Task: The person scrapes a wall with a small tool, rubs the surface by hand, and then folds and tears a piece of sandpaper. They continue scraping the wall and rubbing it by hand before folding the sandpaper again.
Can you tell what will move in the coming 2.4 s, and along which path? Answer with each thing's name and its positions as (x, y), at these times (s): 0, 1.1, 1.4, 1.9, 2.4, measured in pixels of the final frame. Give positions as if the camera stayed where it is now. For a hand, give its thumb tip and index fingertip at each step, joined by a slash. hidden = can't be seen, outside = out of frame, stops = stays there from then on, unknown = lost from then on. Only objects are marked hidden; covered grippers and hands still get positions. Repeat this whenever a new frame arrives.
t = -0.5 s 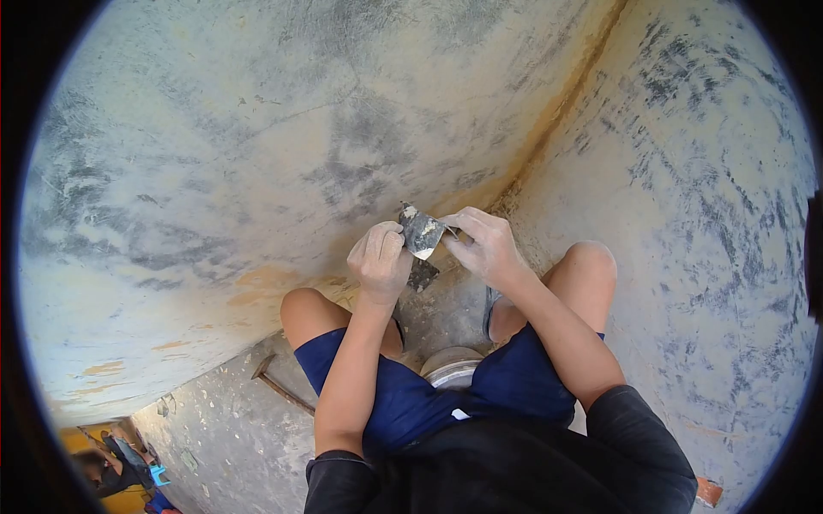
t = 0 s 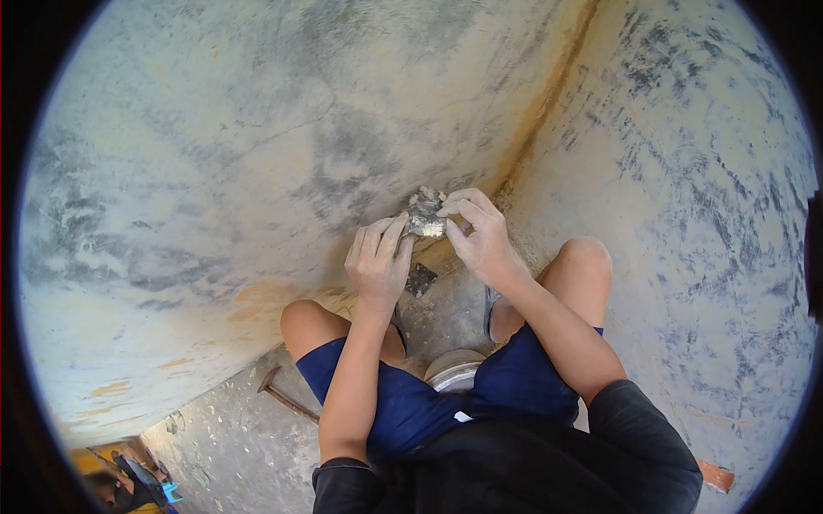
worn dark sandpaper piece: (426, 215) (424, 239) (401, 234) (355, 242) (300, 278)
left hand: (403, 235)/(406, 215) (403, 251)/(414, 237) (394, 236)/(394, 225) (347, 246)/(340, 239) (296, 286)/(291, 289)
right hand: (450, 224)/(447, 214) (444, 226)/(429, 210) (422, 221)/(413, 210) (370, 241)/(367, 236) (313, 275)/(302, 268)

